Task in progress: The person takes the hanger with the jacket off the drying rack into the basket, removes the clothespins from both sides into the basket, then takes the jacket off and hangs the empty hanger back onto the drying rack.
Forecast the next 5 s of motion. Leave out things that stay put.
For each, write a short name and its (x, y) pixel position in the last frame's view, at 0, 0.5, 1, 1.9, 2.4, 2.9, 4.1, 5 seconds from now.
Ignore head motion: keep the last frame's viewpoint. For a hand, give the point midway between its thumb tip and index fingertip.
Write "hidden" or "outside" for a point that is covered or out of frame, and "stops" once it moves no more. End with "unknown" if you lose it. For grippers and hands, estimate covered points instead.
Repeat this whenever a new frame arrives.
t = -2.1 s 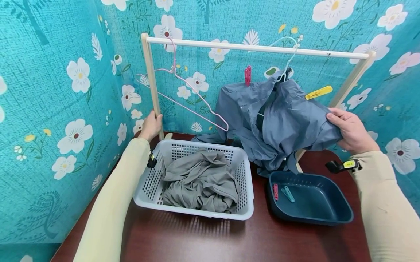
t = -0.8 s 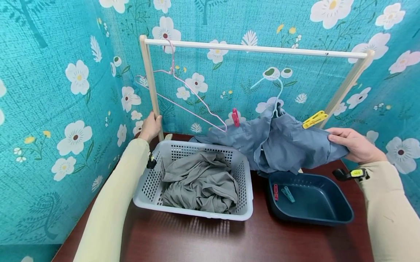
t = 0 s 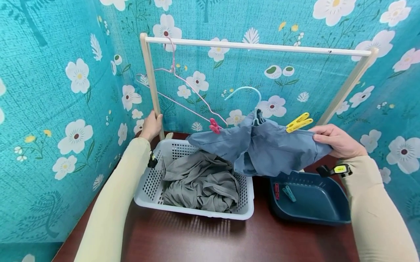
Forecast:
blue-gray jacket: (261, 148) (251, 144) (250, 146) (254, 143) (254, 143) (256, 142) (258, 135) (258, 134)
light blue wire hanger: (255, 118) (243, 114) (243, 114) (246, 109) (246, 110) (247, 107) (246, 96) (245, 96)
yellow clothespin: (299, 122) (281, 120) (280, 121) (281, 114) (281, 115) (289, 113) (307, 153) (299, 186)
red clothespin: (215, 127) (206, 121) (207, 122) (209, 120) (208, 120) (210, 118) (211, 111) (210, 110)
left hand: (163, 114) (163, 128) (202, 127) (204, 131) (204, 132) (205, 130) (206, 124) (206, 124)
right hand: (311, 136) (296, 134) (294, 134) (291, 115) (288, 109) (299, 107) (310, 146) (300, 181)

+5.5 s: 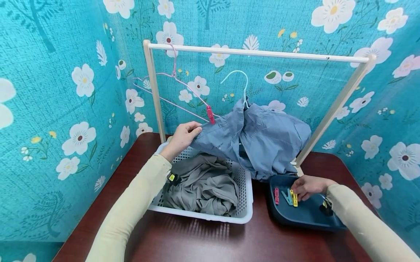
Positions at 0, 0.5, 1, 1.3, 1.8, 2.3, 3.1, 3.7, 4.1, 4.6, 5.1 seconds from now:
blue-gray jacket: (258, 139) (258, 139) (258, 139) (258, 139) (258, 139) (256, 150) (270, 126) (275, 123) (277, 124) (240, 141) (254, 143)
light blue wire hanger: (245, 102) (246, 102) (247, 102) (247, 101) (248, 101) (249, 101) (253, 102) (254, 105) (255, 106) (255, 97) (251, 96)
red clothespin: (211, 115) (211, 115) (211, 115) (211, 115) (212, 115) (213, 115) (216, 117) (216, 119) (217, 120) (217, 114) (236, 121)
right hand: (297, 193) (296, 194) (299, 186) (294, 181) (276, 164) (244, 134) (215, 109) (215, 112) (217, 111) (218, 103) (239, 113)

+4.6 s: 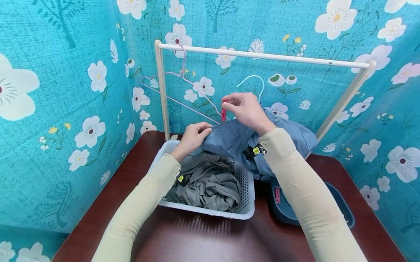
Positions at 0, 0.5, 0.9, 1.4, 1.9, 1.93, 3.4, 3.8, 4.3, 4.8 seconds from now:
blue-gray jacket: (244, 140) (258, 143) (256, 139) (262, 138) stops
red clothespin: (224, 113) (242, 119) (268, 146) (291, 172) (306, 181) (307, 182) (303, 197) stops
right hand: (226, 102) (245, 112) (269, 139) (292, 165) (307, 175) (308, 176) (305, 194) (306, 194) (310, 186) (320, 133)

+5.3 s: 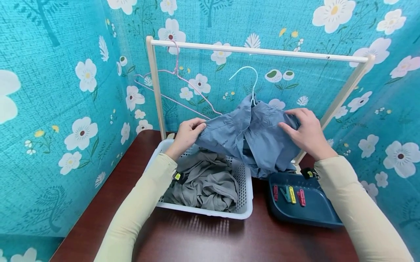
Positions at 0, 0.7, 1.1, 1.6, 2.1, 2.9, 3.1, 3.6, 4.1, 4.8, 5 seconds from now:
blue-gray jacket: (259, 138) (258, 139) (260, 139) (260, 141) (256, 141) (253, 143) (250, 144) (246, 145) stops
light blue wire hanger: (253, 99) (252, 104) (247, 104) (236, 111) (233, 114) (232, 114) (232, 112) (229, 114) (222, 115) stops
left hand: (210, 124) (207, 123) (205, 122) (222, 125) (223, 123) (225, 125) (230, 117) (226, 120) stops
right hand: (286, 118) (289, 117) (298, 116) (291, 118) (293, 120) (285, 119) (271, 125) (290, 121) (294, 119) (280, 128) (284, 126)

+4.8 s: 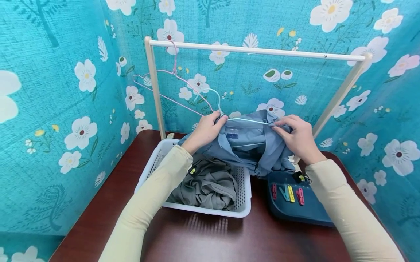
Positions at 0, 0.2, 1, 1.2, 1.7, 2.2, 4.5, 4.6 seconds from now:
right hand: (278, 127) (282, 125) (299, 124) stops

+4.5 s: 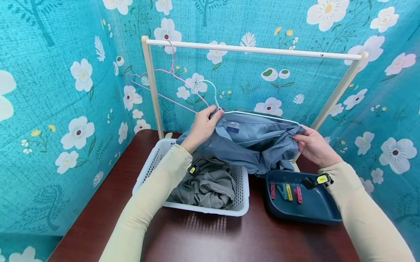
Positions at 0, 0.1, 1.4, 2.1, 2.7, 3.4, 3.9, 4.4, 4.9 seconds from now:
blue-gray jacket: (245, 144) (245, 144) (233, 142) (237, 151) (239, 152) (236, 154) (235, 156) (237, 158) (237, 160)
light blue wire hanger: (219, 109) (217, 106) (222, 110) (222, 114) (230, 117) (240, 115) (246, 116) (252, 116) (256, 118)
left hand: (222, 115) (221, 113) (224, 115) (225, 119) (229, 123) (219, 119) (212, 125) (207, 131) (204, 135)

